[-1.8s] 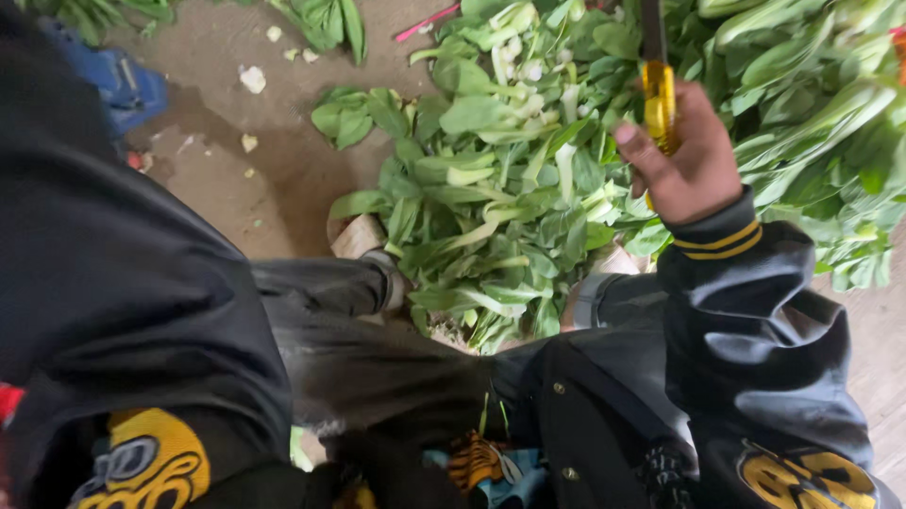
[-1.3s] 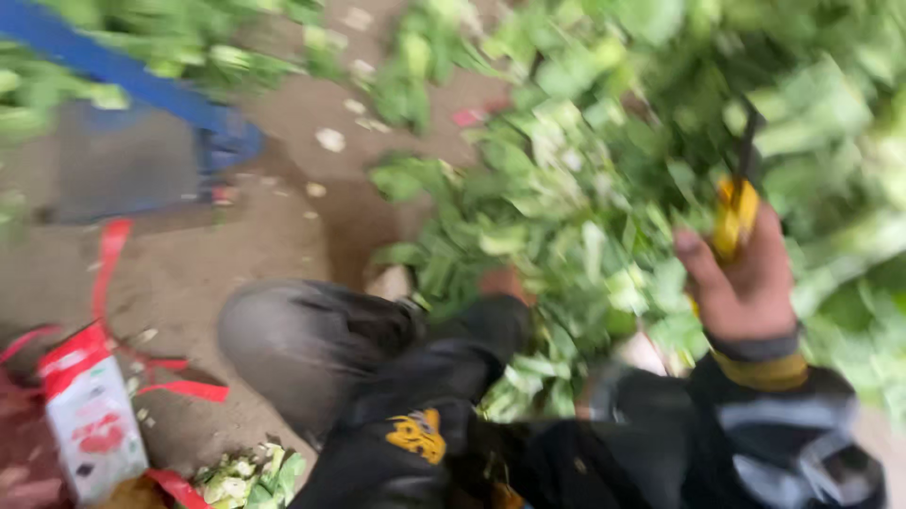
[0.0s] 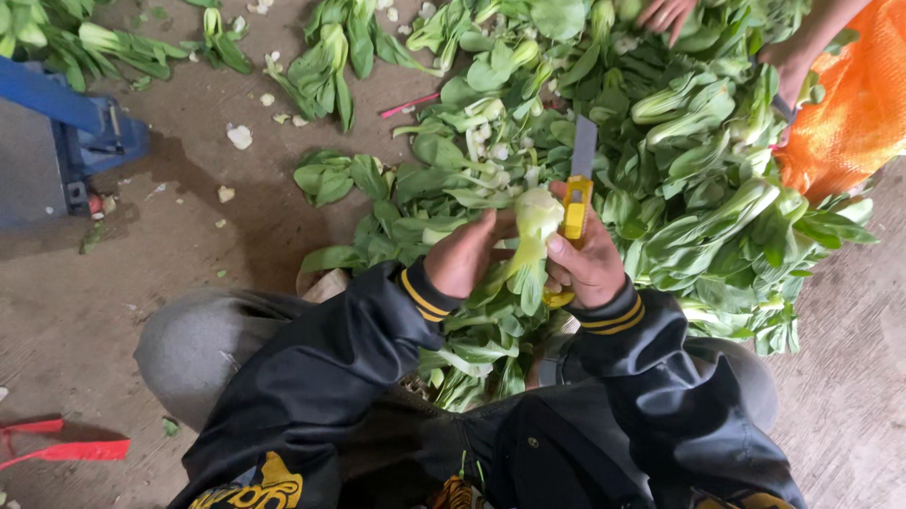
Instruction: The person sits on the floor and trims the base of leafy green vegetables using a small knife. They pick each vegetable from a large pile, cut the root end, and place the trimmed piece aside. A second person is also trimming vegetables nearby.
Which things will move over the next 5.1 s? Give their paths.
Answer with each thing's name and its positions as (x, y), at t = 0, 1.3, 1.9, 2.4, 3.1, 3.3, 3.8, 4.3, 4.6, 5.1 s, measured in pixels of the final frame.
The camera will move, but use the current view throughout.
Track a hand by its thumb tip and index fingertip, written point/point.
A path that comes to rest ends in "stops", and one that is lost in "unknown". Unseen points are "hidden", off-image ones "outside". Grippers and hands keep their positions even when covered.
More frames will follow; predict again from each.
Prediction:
yellow utility knife: (576, 202) (550, 272) (572, 249) (553, 262) (572, 238) (567, 233) (538, 235) (561, 245) (521, 258) (547, 233)
small bok choy: (532, 240) (507, 260) (504, 274) (507, 276) (506, 266) (495, 266) (496, 256) (482, 253) stops
left hand: (493, 211)/(538, 211) (501, 272)/(519, 246) (499, 296)/(518, 258) (511, 304)/(514, 254) (520, 283)/(518, 255) (503, 254)/(505, 232) (497, 252)/(509, 226) (481, 244)/(504, 220) (482, 259)/(501, 228) (476, 270)/(503, 241)
right hand: (550, 239)/(554, 190) (555, 283)/(548, 257) (577, 259)/(562, 244) (530, 295)/(544, 269) (539, 272)/(540, 262) (535, 270)/(543, 236) (513, 266)/(527, 243) (544, 277)/(542, 227) (521, 275)/(539, 253) (552, 245)/(567, 243)

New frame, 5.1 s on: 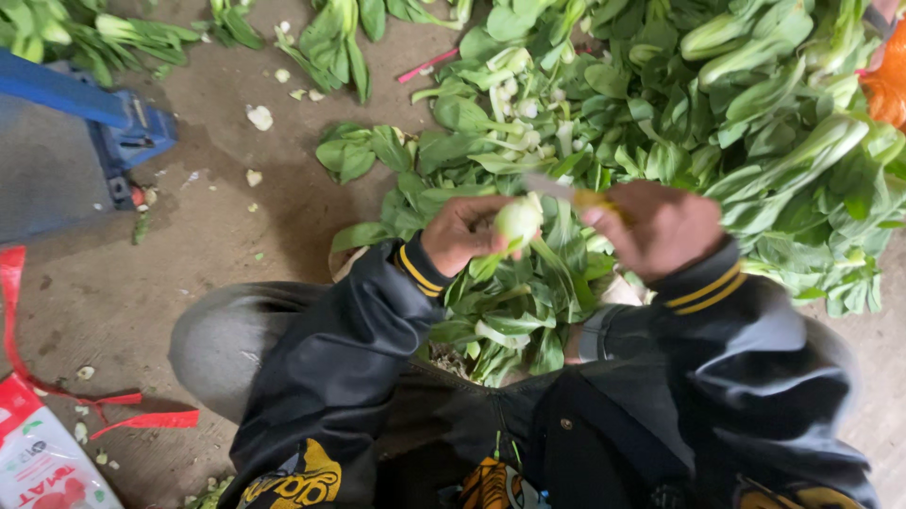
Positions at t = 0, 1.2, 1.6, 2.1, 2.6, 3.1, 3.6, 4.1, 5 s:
yellow utility knife: (583, 198) outside outside outside outside (599, 187) (539, 236) (531, 232) (594, 211)
long bok choy: (807, 158) (807, 158) (807, 158) (828, 149) (801, 150) (523, 210) (461, 191) (486, 206) (500, 237)
left hand: (504, 244)/(533, 209) (399, 111)/(391, 118) (637, 175)/(616, 155) (804, 183)/(760, 145) (736, 195)/(712, 121) (542, 249)/(529, 188) (510, 223)/(490, 190) (520, 254)/(514, 223) (537, 280)/(502, 222)
right hand: (588, 211)/(607, 206) (895, 200)/outside outside outside (850, 207)/(894, 207) (565, 218)/(583, 204) (531, 266)/(542, 221) (531, 254)/(545, 219) (582, 248)/(580, 220)

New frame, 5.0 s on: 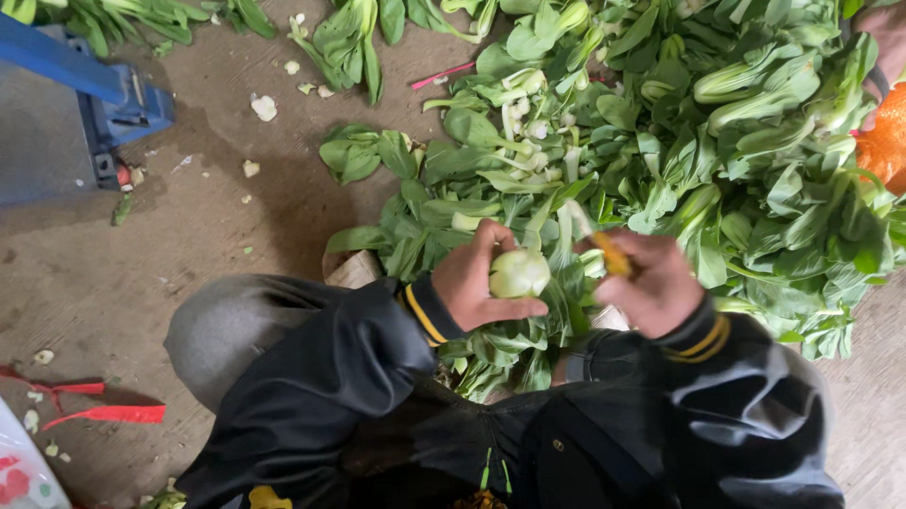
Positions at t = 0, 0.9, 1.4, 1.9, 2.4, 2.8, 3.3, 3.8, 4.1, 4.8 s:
yellow utility knife: (606, 249) (668, 199) (630, 204) (582, 226) (626, 203) (631, 207) (653, 180) (681, 173) outside outside
long bok choy: (520, 276) (563, 268) (560, 280) (555, 308) (552, 271) (552, 251) (497, 292) hidden hidden hidden
leafy bok choy: (691, 219) (691, 219) (691, 219) (691, 219) (691, 219) (691, 219) hidden hidden hidden (656, 218)
left hand: (541, 313)/(508, 248) (555, 302)/(555, 248) (526, 275)/(556, 271) (545, 311)/(549, 248) (550, 298)/(556, 270) (542, 282)/(534, 239) (529, 207)/(528, 199) (341, 27)/(331, 2) (526, 209)/(501, 185) (673, 242)/(654, 202)
right hand: (591, 286)/(588, 255) (613, 222)/(612, 203) (582, 231)/(594, 214) (528, 259)/(568, 244) (598, 208)/(587, 229) (597, 227)/(594, 217) (620, 204)/(618, 181) (645, 197)/(644, 171) outside outside

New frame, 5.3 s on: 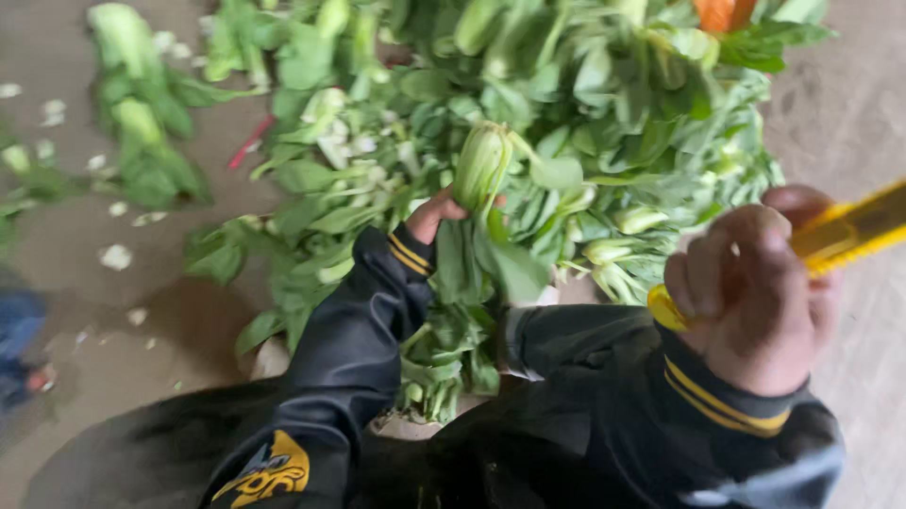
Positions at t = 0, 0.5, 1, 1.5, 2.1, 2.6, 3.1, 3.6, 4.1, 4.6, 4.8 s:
yellow utility knife: (838, 238) (384, 217) (403, 228) (323, 319) (330, 328) (356, 265) (357, 247) (394, 208) (425, 164) (436, 138) (544, 121)
leafy bok choy: (478, 191) (308, 293) (268, 301) (265, 300) (290, 321) (290, 339) (311, 312) (279, 315) (428, 303) hidden hidden
left hand: (464, 213)/(494, 186) (337, 322)/(340, 251) (305, 298)/(256, 264) (312, 308)/(275, 276) (341, 331)/(299, 294) (341, 347)/(320, 307) (302, 287)/(322, 265) (236, 261)/(293, 232) (411, 234)/(419, 223) outside (149, 152)/(167, 157)
right hand: (758, 237)/(765, 218) (339, 284)/(356, 234) (376, 293)/(382, 258) (322, 349)/(334, 306) (324, 356)/(347, 310) (357, 294)/(383, 265) (363, 273)/(373, 247) (399, 236)/(413, 223) (429, 183)/(443, 164) (447, 160)/(457, 151) (562, 147)/(559, 148)

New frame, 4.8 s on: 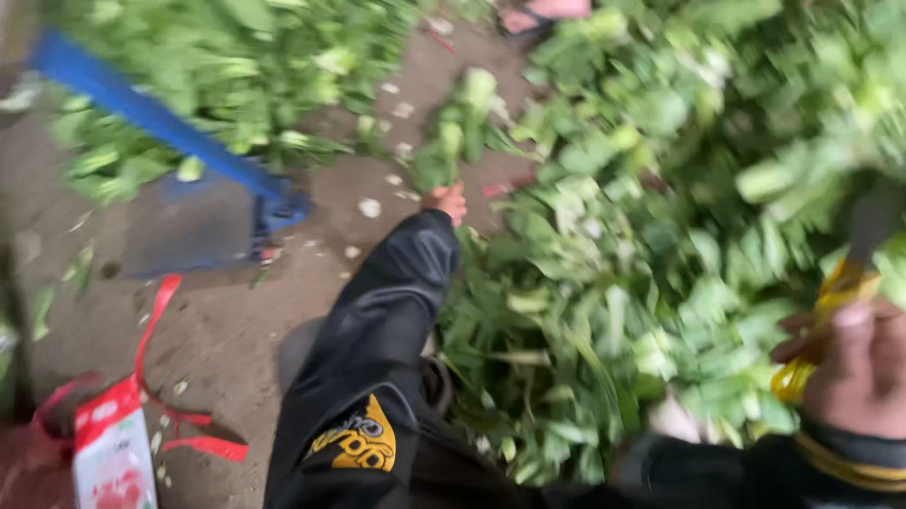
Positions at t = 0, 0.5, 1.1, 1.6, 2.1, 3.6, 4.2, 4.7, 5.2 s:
yellow utility knife: (842, 294) outside outside outside (753, 295) (629, 304) (668, 308) (609, 325) (615, 328)
large bok choy: hidden hidden hidden (706, 292) (614, 298) (566, 313) (561, 278) (579, 284) (583, 297)
left hand: (465, 168)/(467, 176) (668, 351)/(670, 331) (714, 312)/(715, 306) (695, 288)/(700, 274) (598, 272)/(622, 271) (549, 274)/(586, 255) (583, 309)/(585, 257) (582, 326)/(586, 265) (584, 334)/(594, 278)
right hand: (859, 320)/(839, 322) outside outside outside (673, 317)/(716, 307) (597, 324)/(601, 305) (629, 315)/(657, 292) (600, 343)/(629, 321) (605, 345)/(632, 317)

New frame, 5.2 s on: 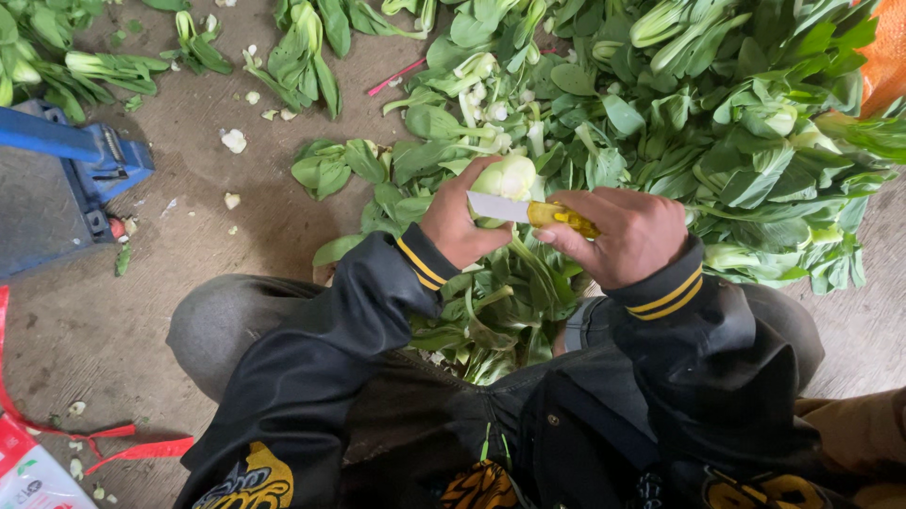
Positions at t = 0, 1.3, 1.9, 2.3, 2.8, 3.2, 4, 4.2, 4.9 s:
yellow utility knife: (544, 213) (589, 200) (565, 200) (567, 196) (503, 241) (513, 242) (582, 174) (573, 177) (566, 192)
large bok choy: (504, 187) (504, 213) (513, 212) (476, 217) (463, 216) (471, 222) (462, 246) (464, 227) (374, 177)
left hand: (512, 226)/(511, 163) (508, 250)/(509, 185) (511, 254)/(513, 196) (474, 245)/(478, 188) (471, 261)/(468, 196) (470, 263)/(469, 207) (467, 272)/(468, 220) (468, 256)/(463, 204) (366, 143)/(354, 138)
right hand: (537, 234)/(558, 198) (565, 225)/(569, 187) (532, 238)/(552, 191) (550, 228)/(551, 189) (500, 263)/(512, 229) (508, 261)/(526, 232) (571, 183)/(597, 183) (583, 186)/(591, 177) (565, 214)/(571, 208)

